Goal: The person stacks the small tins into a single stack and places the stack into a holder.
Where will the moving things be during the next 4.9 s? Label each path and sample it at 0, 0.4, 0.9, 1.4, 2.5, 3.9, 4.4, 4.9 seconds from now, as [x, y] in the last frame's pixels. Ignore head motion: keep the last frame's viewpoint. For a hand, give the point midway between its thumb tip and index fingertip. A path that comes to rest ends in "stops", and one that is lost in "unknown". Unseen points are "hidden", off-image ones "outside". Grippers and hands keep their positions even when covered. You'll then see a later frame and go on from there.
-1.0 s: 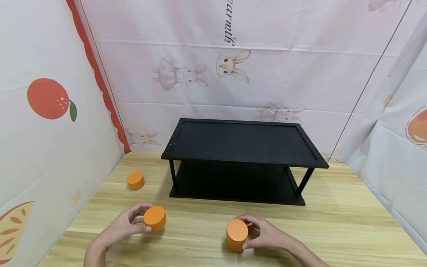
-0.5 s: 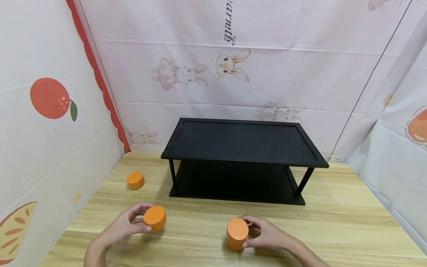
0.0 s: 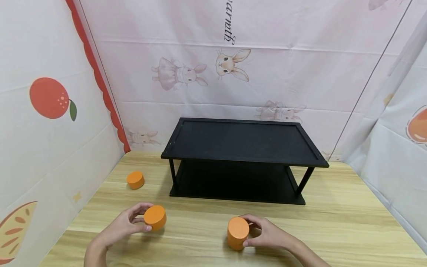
small round orange tin: [155, 217] [155, 218] [155, 217] [155, 218] [160, 215] [170, 213] [175, 212] [179, 211]
left hand: [150, 214] [150, 214] [150, 214] [150, 215] [155, 211] [165, 210] [170, 209] [175, 208]

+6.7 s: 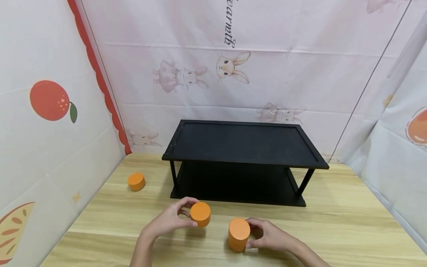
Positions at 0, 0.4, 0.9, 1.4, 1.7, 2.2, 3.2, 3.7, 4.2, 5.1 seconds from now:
small round orange tin: [200, 214] [205, 214] [211, 214] [217, 215] [221, 215] [224, 216] [232, 217] [236, 218] [239, 220] [241, 223]
left hand: [196, 211] [201, 211] [207, 212] [213, 212] [217, 212] [219, 213] [228, 214] [232, 215] [235, 217] [237, 220]

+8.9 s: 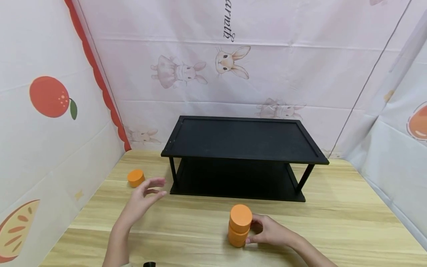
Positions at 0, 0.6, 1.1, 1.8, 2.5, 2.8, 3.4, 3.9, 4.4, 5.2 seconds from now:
left hand: [163, 185] [138, 177] [131, 176] [127, 176] [127, 178] [127, 179] [132, 178] stops

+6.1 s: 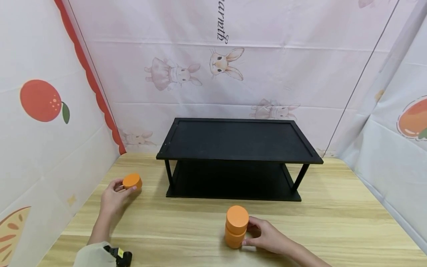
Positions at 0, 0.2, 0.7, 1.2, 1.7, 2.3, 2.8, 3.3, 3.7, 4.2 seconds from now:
small round orange tin: [133, 182] [134, 183] [135, 183] [137, 184] [139, 185] [142, 185] [143, 186] [147, 186] [149, 185] [153, 186]
left hand: [127, 181] [128, 182] [129, 182] [131, 183] [134, 184] [136, 184] [137, 186] [141, 186] [142, 185] [147, 185]

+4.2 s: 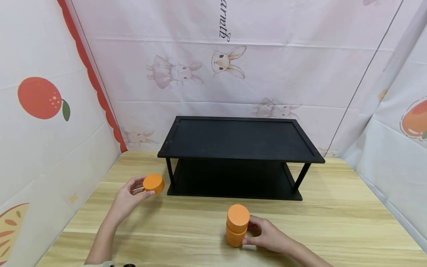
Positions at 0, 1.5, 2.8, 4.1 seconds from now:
small round orange tin: [154, 184] [172, 189] [181, 190] [192, 193]
left hand: [148, 183] [167, 189] [176, 189] [187, 192]

